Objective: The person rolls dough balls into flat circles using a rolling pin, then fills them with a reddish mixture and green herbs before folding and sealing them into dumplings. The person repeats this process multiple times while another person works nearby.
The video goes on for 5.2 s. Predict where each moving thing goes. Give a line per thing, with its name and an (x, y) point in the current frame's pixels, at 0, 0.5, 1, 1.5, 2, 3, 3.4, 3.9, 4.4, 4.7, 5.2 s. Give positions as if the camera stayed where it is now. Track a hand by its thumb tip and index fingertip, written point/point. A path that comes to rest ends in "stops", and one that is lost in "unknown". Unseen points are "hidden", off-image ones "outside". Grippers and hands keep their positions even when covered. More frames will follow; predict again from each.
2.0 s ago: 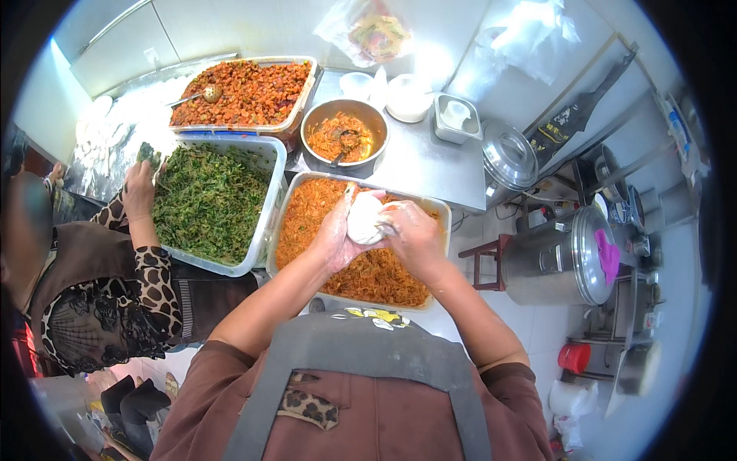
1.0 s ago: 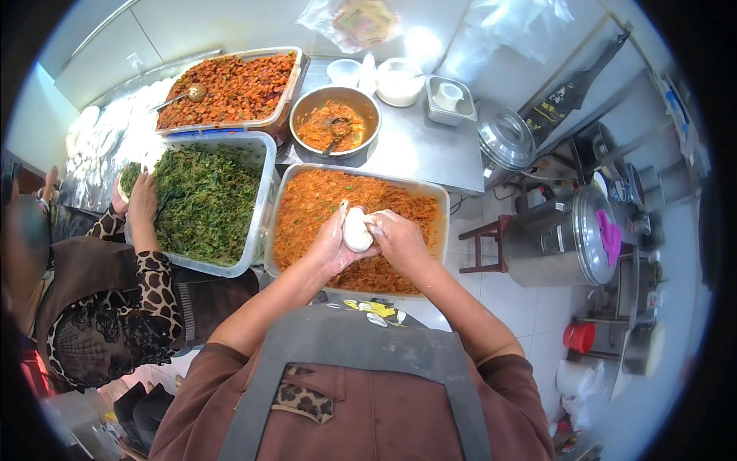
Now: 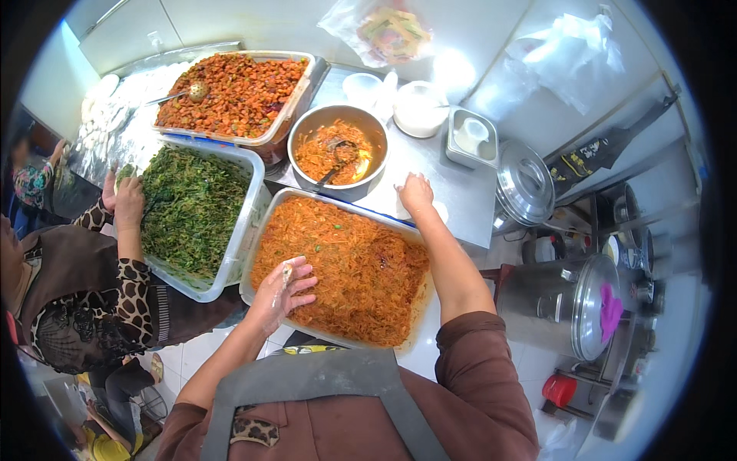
white dough wrapper / dumpling: (404, 198) (405, 203) (298, 267) (295, 219) (306, 197) (309, 204) (308, 203) (344, 146) (332, 146) (318, 186) (310, 199)
dark-handled metal spoon: (340, 160) (340, 160) (340, 160) (342, 150) (342, 164) (345, 176) (354, 166) (377, 141) (354, 136) (368, 136) (339, 145)
left hand: (289, 265)/(302, 260) (297, 255)/(317, 253) (292, 229)/(329, 233) (277, 197)/(302, 190) (286, 178)/(310, 172) (294, 188)/(318, 181) (290, 186)/(311, 180) (325, 128)/(352, 120) (318, 132)/(337, 125) (303, 171)/(325, 164) (298, 185)/(317, 178)
right hand: (401, 187)/(411, 180) (410, 192)/(414, 183) (356, 177)/(358, 176) (349, 171)/(355, 175) (377, 168)/(364, 157) (358, 177)/(357, 184) (373, 171)/(364, 176) (396, 173)/(393, 158) (382, 188)/(377, 158) (393, 162)/(394, 147) (369, 165)/(369, 159)

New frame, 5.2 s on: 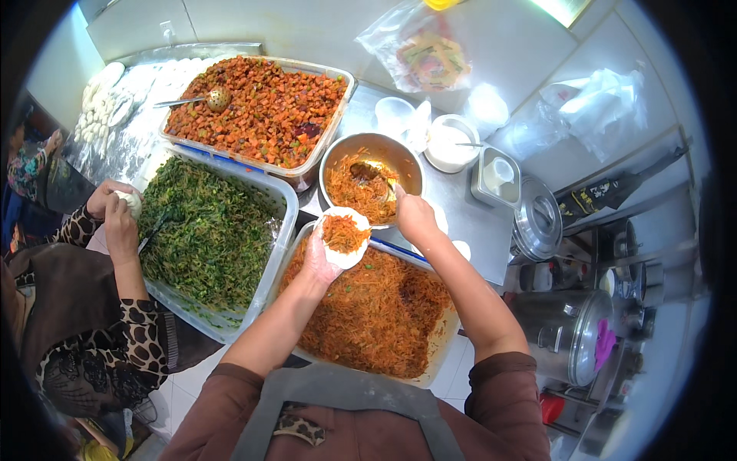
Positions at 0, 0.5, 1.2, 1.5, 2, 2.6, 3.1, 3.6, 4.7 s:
white dough wrapper / dumpling: (343, 236) (346, 237) (345, 239) (345, 221) (357, 195) (353, 201) (357, 224) (352, 266) (387, 305)
dark-handled metal spoon: (370, 175) (365, 198) (362, 202) (373, 180) (371, 170) (382, 180) (382, 191) stops
left hand: (326, 217)/(347, 211) (328, 216)/(349, 211) (328, 218)/(349, 213) (326, 202)/(347, 194) (339, 175)/(364, 166) (333, 182)/(359, 173) (347, 207)/(372, 200) (335, 238)/(361, 235) (379, 288)/(395, 279)
right hand: (400, 200)/(398, 193) (394, 216)/(399, 221) (393, 217)/(395, 217) (414, 211)/(410, 210) (419, 228)/(413, 200) (385, 217)/(397, 194) (347, 247)/(383, 207) (410, 262)/(409, 239) (425, 305)/(422, 299)

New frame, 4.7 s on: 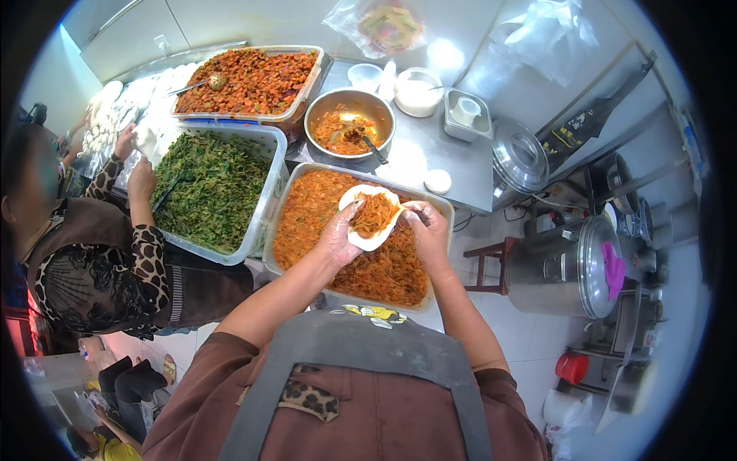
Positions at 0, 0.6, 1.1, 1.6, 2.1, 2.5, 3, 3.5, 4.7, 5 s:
white dough wrapper / dumpling: (371, 216) (368, 234) (362, 243) (360, 247) (352, 252) (356, 238) (362, 241) (360, 259) (351, 243) (353, 244)
left hand: (360, 198)/(374, 192) (368, 223)/(375, 213) (365, 233)/(375, 222) (367, 237)/(378, 232) (358, 244)/(372, 237) (354, 228)/(367, 224) (359, 233)/(375, 226) (362, 253)/(375, 245) (347, 218)/(370, 228) (345, 217)/(369, 227)
right hand: (405, 214)/(402, 209) (393, 216)/(387, 212) (380, 225)/(378, 225) (381, 229)/(379, 225) (368, 238)/(363, 233) (375, 233)/(375, 229) (381, 233)/(379, 227) (374, 246)/(371, 241) (353, 245)/(358, 239) (363, 239)/(365, 233)

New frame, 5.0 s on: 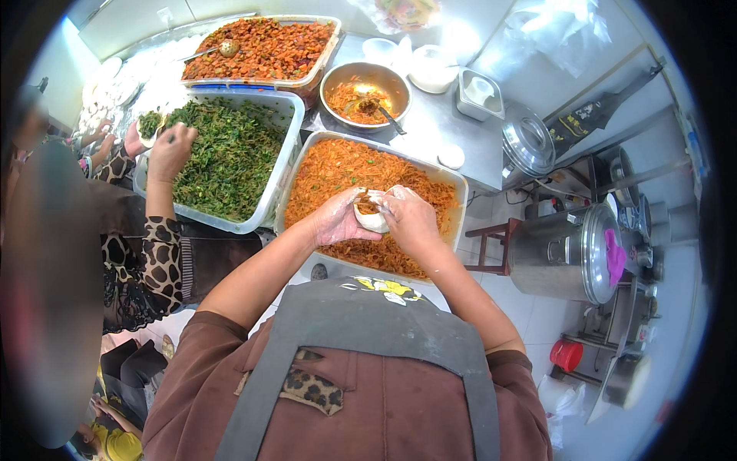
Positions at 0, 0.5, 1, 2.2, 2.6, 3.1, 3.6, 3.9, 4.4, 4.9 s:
white dough wrapper / dumpling: (371, 212) (372, 213) (373, 212) (373, 218) (372, 197) (377, 195) (376, 184) (381, 177) (371, 166) (353, 159)
left hand: (363, 185)/(386, 196) (371, 200)/(383, 196) (369, 191)/(386, 192) (382, 207)/(392, 202) (358, 167)/(388, 177) (364, 160)/(392, 170) (355, 155)/(390, 162) (365, 143)/(398, 153) (347, 132)/(378, 132) (327, 123)/(365, 123)
right hand: (383, 207)/(384, 201) (390, 218)/(389, 202) (392, 203)/(390, 199) (388, 209)/(387, 201) (389, 201)/(391, 193) (399, 193)/(397, 183) (395, 193)/(397, 184) (403, 184)/(404, 172) (392, 175)/(393, 165) (372, 169)/(372, 152)

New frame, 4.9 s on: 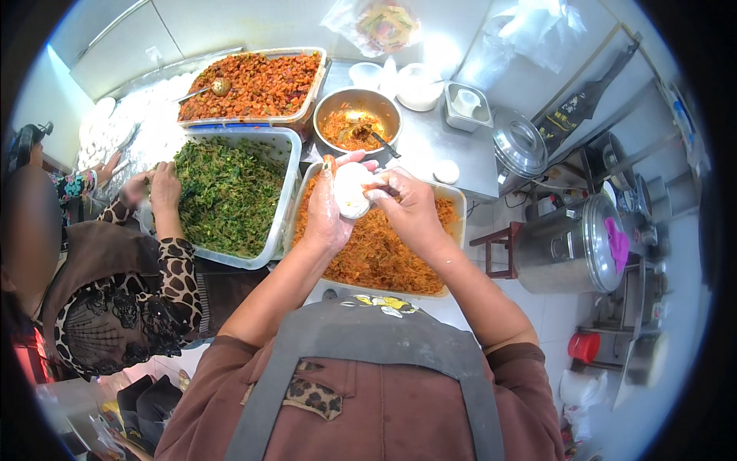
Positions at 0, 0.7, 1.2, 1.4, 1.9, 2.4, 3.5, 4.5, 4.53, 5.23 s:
white dough wrapper / dumpling: (352, 190) (359, 214) (452, 161) (453, 149) stops
white dough wrapper: (415, 156) (415, 156) (415, 156) (415, 156) (424, 156) (432, 138) (331, 178) (345, 159) (345, 159) (345, 165)
dark-handled metal spoon: (371, 134) (371, 134) (371, 134) (371, 134) (371, 134) (371, 134) (348, 133) (380, 138) (380, 139) (357, 154)
left hand: (325, 158)/(360, 154) (353, 177)/(384, 192) (392, 166)/(390, 169) (370, 188)/(371, 190) (350, 207)/(358, 210) (354, 207)/(369, 210) (318, 181)/(333, 177) (334, 160)/(347, 155) (334, 160)/(347, 156) (335, 165)/(344, 162)
right hand: (371, 197)/(370, 181) (370, 232)/(373, 206) (452, 156)/(451, 156) (454, 145)/(452, 147) (415, 147)/(419, 141) (434, 137)/(436, 133) (364, 132)/(363, 132) (399, 144)/(399, 145) (399, 145)/(400, 146) (371, 154)/(372, 156)

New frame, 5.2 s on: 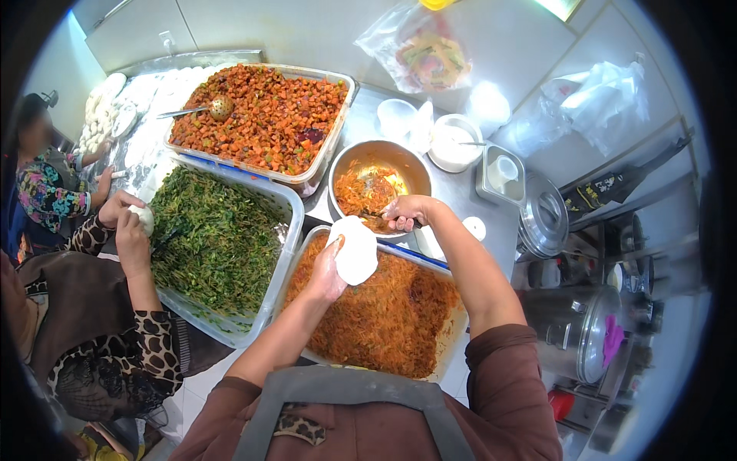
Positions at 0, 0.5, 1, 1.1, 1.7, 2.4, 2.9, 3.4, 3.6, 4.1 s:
white dough wrapper: (354, 250) (345, 231) (389, 181) (390, 181) (375, 200) (357, 231) (363, 273) (356, 306) (350, 313) (346, 324)
dark-handled metal spoon: (370, 216) (377, 203) (414, 182) (417, 182) (399, 174) (405, 218) stops
left hand: (342, 235)/(353, 229) (324, 216)/(340, 208) (357, 160)/(385, 153) (359, 157)/(386, 153) (357, 183)/(378, 175) (343, 212)/(360, 204) (352, 252)/(365, 241) (350, 286)/(363, 270) (350, 297)/(360, 278) (348, 312)/(360, 293)
right hand: (386, 216)/(386, 219) (393, 207)/(391, 209) (427, 218)/(425, 196) (426, 227)/(427, 195) (420, 232)/(423, 200) (404, 235)/(400, 217) (394, 277)/(391, 261) (396, 290)/(394, 281) (392, 295)/(389, 280) (380, 305)/(374, 295)

